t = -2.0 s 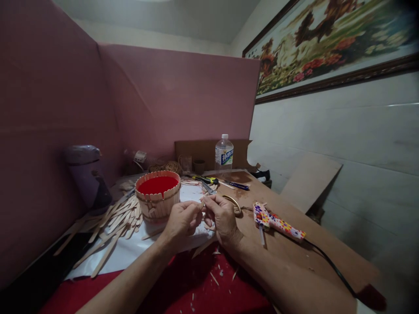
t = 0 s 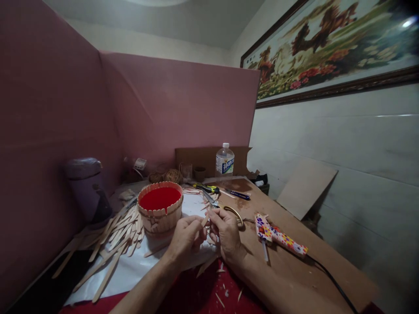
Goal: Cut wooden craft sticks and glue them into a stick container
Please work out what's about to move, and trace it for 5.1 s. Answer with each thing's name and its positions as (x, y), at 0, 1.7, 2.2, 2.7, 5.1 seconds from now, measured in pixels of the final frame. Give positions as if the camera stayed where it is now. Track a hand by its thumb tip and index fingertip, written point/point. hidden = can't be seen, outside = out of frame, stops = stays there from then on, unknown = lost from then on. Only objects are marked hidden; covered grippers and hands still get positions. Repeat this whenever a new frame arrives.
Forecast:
small wooden craft stick piece: (206, 220) (206, 216) (208, 216) (204, 216) (195, 203)
left hand: (208, 222)/(208, 232) (205, 218)/(208, 227) (209, 220)/(212, 222) (211, 224)/(211, 225) (199, 209)/(198, 220)
right hand: (208, 210)/(209, 218) (248, 221)/(249, 223) (287, 242)/(269, 227) (287, 241)/(273, 219) unknown

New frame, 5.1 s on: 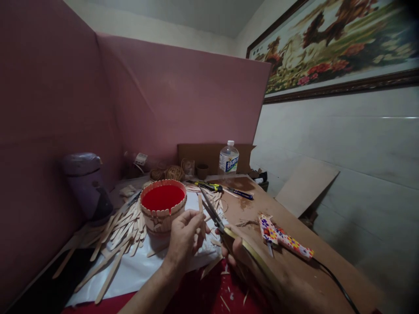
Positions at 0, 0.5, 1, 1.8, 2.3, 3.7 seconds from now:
gold-handled scissors: hidden hidden (223, 238) (224, 243) hidden (198, 185)
small wooden craft stick piece: (200, 204) (203, 208) (203, 211) (204, 209) (206, 211) (205, 220)
left hand: (205, 211)/(203, 222) (206, 211)/(205, 222) (207, 212)/(203, 225) (207, 211)/(203, 223) (208, 212)/(204, 222) (206, 236)/(212, 239)

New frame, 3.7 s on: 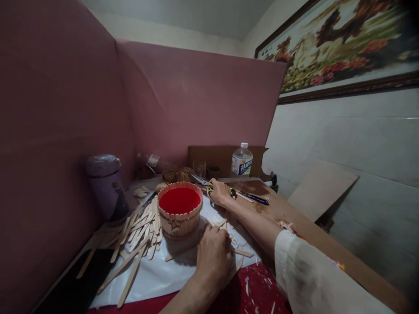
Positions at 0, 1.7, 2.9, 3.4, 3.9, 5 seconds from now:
gold-handled scissors: (211, 188) (222, 194) (248, 220) (252, 219) stops
small wooden craft stick piece: (222, 224) (226, 226) (231, 226) (236, 226) (232, 228) (237, 230)
left hand: (224, 242)/(230, 245) (230, 235)/(230, 246) (233, 224)/(227, 225) (238, 229)/(233, 227) (229, 222)/(222, 230) (243, 239)/(236, 238)
right hand: (211, 190)/(210, 184) (223, 185)/(221, 187) (237, 228)/(235, 217) (242, 227)/(240, 216) (240, 228)/(240, 215) (240, 230)/(244, 215)

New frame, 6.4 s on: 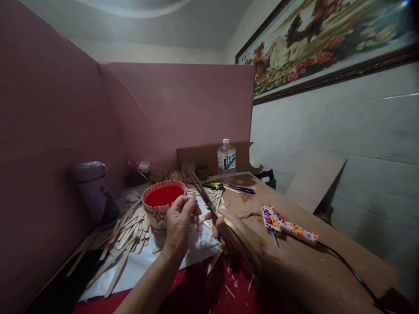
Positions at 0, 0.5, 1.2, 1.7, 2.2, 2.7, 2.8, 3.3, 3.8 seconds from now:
gold-handled scissors: (220, 219) (215, 222) stops
right hand: (212, 217)/(205, 222) (202, 230)/(206, 230) (203, 229)/(205, 236) (194, 232)/(202, 235) (202, 232)/(199, 226) (196, 234)/(201, 229) (197, 233)/(200, 227) (197, 236)/(202, 224) (199, 236)/(203, 224)

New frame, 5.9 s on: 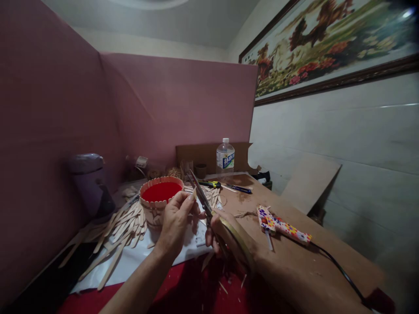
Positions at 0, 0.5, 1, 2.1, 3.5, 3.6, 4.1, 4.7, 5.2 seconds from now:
craft-stick container with red lining: (160, 201) (160, 201) (160, 201) (160, 201) (160, 201) (160, 201) (174, 194) (177, 194) (176, 199)
gold-handled scissors: (215, 219) (210, 218) hidden (206, 210) (192, 213) stops
small wooden craft stick piece: (194, 193) (189, 190) (190, 190) (191, 188) (183, 187) (178, 183) (165, 181) (166, 178) (173, 181)
left hand: (197, 193)/(194, 203) (193, 189)/(190, 199) (191, 188)/(189, 200) (197, 190)/(193, 203) (185, 191)/(186, 195) (180, 189)/(181, 190) (165, 184)/(170, 190) (167, 181)/(169, 188) (171, 188)/(174, 190)
right hand: (215, 214)/(203, 225) (205, 219)/(200, 227) unknown

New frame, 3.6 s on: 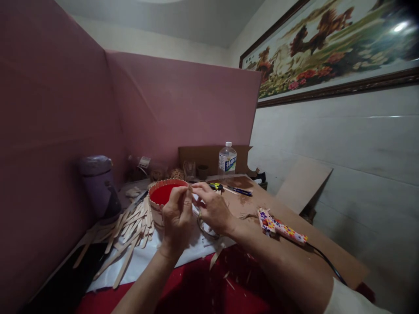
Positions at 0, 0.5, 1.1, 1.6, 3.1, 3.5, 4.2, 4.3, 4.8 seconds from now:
craft-stick container with red lining: (165, 203) (180, 195) (183, 196) (184, 201) (184, 198) stops
small wooden craft stick piece: (190, 188) (178, 186) (177, 182) (184, 185) (195, 202) stops
left hand: (192, 194)/(192, 194) (179, 189)/(182, 194) (178, 185)/(179, 191) (181, 192)/(185, 194) (181, 191)/(186, 184) (188, 194)/(187, 182) (184, 204)/(187, 176) (182, 203)/(187, 177) (178, 200)/(181, 174)
right hand: (197, 202)/(186, 192) (186, 188)/(183, 188) (193, 184)/(187, 177) (189, 190)/(181, 188) (195, 200)/(195, 202) stops

